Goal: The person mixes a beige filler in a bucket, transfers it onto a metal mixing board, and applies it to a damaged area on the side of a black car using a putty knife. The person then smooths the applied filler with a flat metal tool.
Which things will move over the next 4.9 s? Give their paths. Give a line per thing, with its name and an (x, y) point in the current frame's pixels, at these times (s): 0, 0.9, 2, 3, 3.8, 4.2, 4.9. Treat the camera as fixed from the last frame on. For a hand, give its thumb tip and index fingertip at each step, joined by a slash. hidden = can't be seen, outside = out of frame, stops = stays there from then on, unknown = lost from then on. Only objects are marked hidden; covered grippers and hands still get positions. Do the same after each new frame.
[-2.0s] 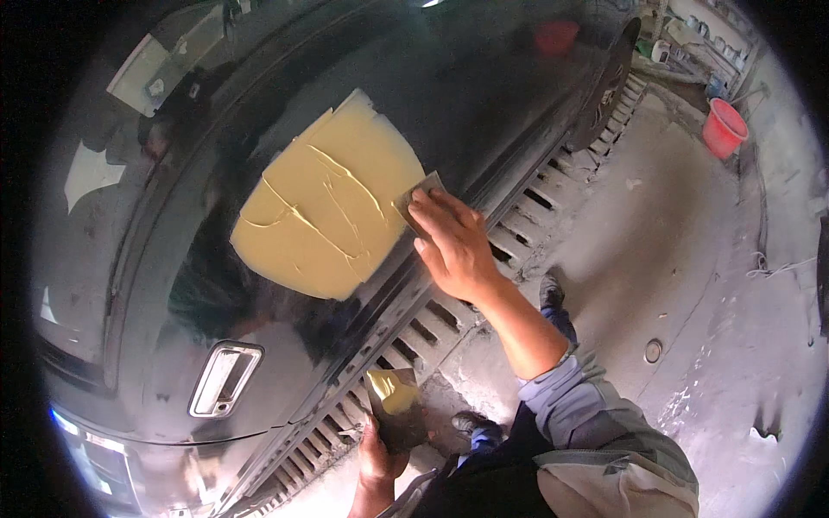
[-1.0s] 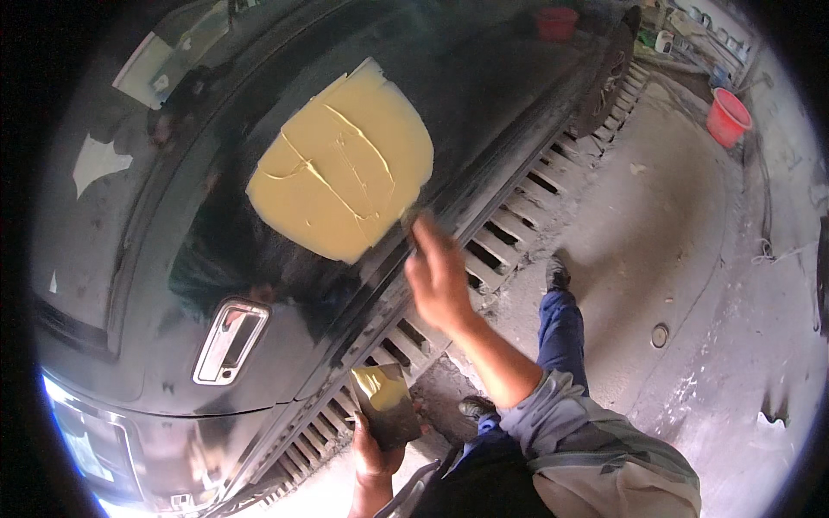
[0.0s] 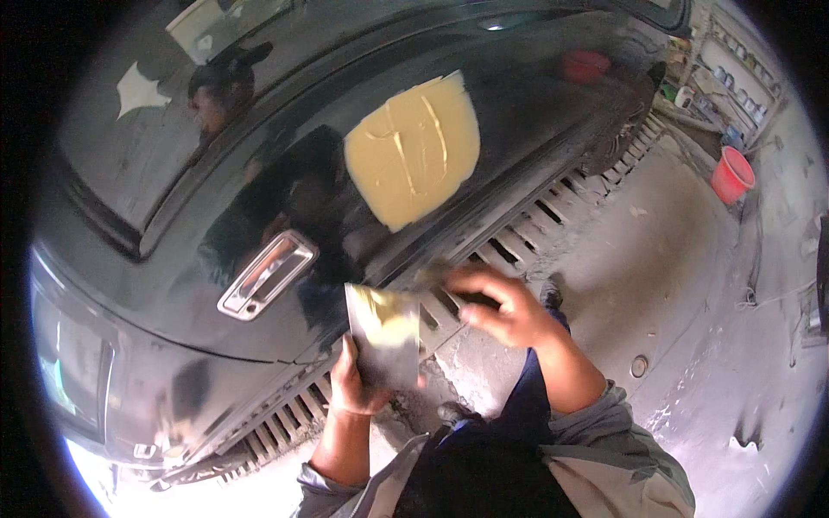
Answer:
small metal putty spreader: (443, 285) (427, 129) (400, 190) (444, 157) (442, 143) (444, 161) (430, 227)
metal mixing board with beige filler: (385, 337) (369, 336) (381, 360) (382, 363) (392, 363) (394, 362) (381, 368)
left hand: (336, 334)/(387, 317) (334, 350)/(366, 323) (344, 364)/(379, 346) (349, 365)/(381, 348) (354, 364)/(390, 349) (360, 363)/(394, 348) (348, 370)/(380, 354)
right hand: (461, 320)/(451, 294) (423, 181)/(405, 154) (399, 233)/(378, 213) (434, 198)/(422, 177) (432, 182)/(420, 158) (436, 197)/(424, 177) (420, 259)/(418, 236)

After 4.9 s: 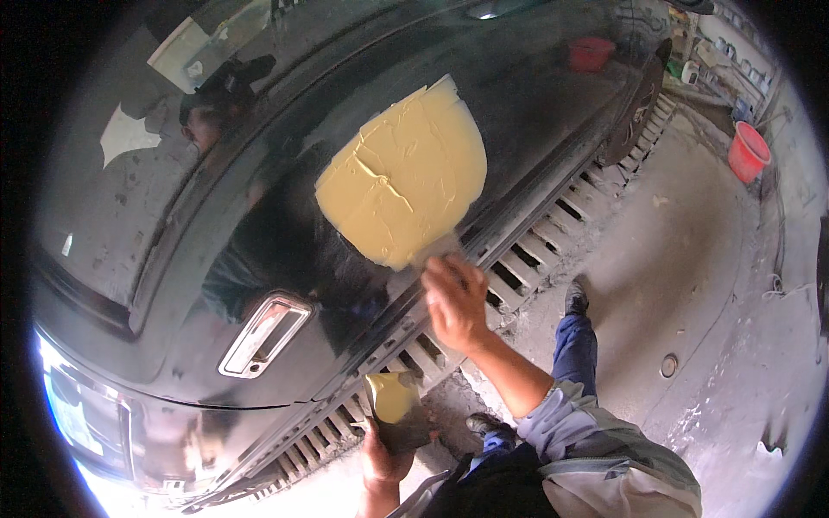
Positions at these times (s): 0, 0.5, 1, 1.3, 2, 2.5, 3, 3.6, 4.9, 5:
small metal putty spreader: (438, 256) (422, 301) (341, 459) (324, 494) outside outside hidden outside outside outside
metal mixing board with beige filler: (398, 409) (385, 421) (342, 475) (279, 511) outside outside outside outside outside outside
left hand: (363, 414)/(397, 394) (347, 422)/(383, 405) (305, 482)/(334, 459) outside/(274, 498) outside outside unknown
right hand: (430, 292)/(425, 270) (426, 342)/(420, 316) (377, 470)/(353, 461) (331, 498)/(304, 468) outside/(264, 515) outside unknown

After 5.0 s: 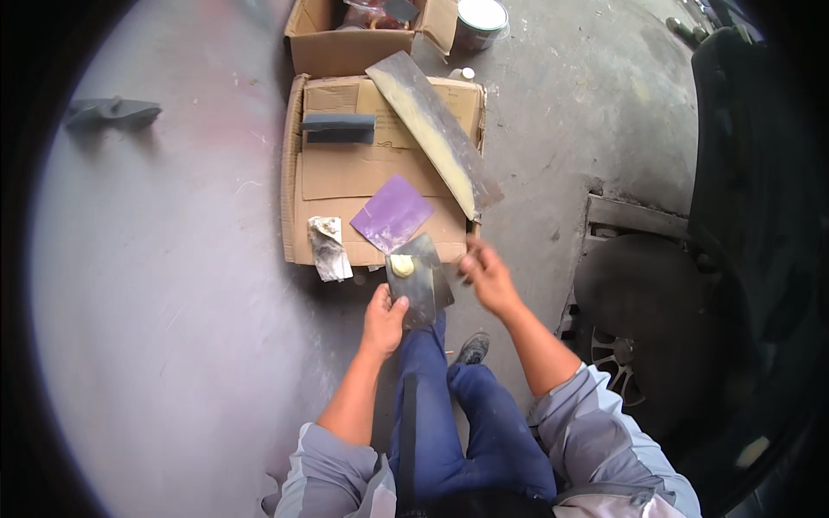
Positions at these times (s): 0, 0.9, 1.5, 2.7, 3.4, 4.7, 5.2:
small metal putty spreader: (438, 275) (462, 264) hidden hidden hidden hidden hidden
metal mixing board with beige filler: (411, 289) (446, 249) (538, 372) outside outside hidden hidden
long flat metal smoothing blade: (435, 131) (570, 176) (620, 421) outside outside outside outside
left hand: (406, 298)/(405, 284) (433, 249)/(434, 231) (616, 336)/(615, 337) outside outside outside outside
right hand: (464, 263)/(465, 243) (597, 262)/(606, 241) (575, 477)/(593, 452) outside outside outside outside

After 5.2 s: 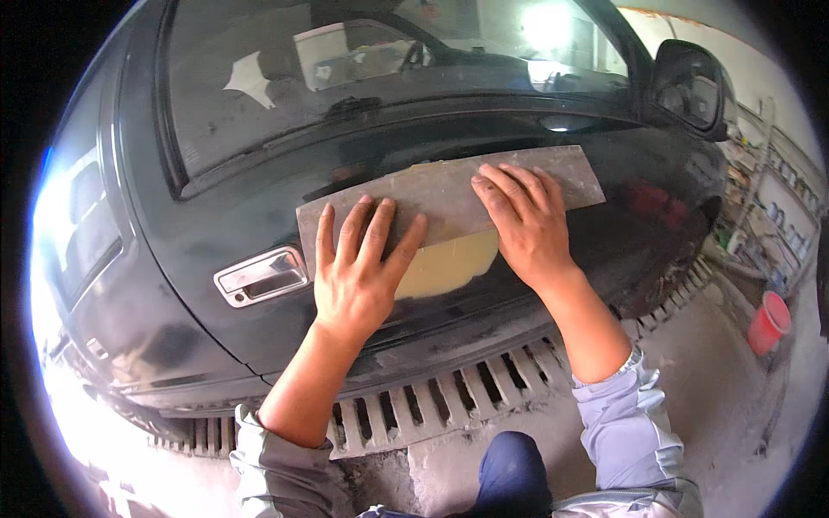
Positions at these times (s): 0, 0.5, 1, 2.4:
long flat metal smoothing blade: (448, 201) (451, 183) (446, 184) (444, 198)
left hand: (385, 258)/(420, 218) (392, 231)/(418, 196) (389, 229)/(413, 195) (400, 239)/(414, 209)
right hand: (500, 206)/(480, 179) (483, 194)/(471, 172) (478, 197)/(468, 175) (476, 207)/(467, 188)

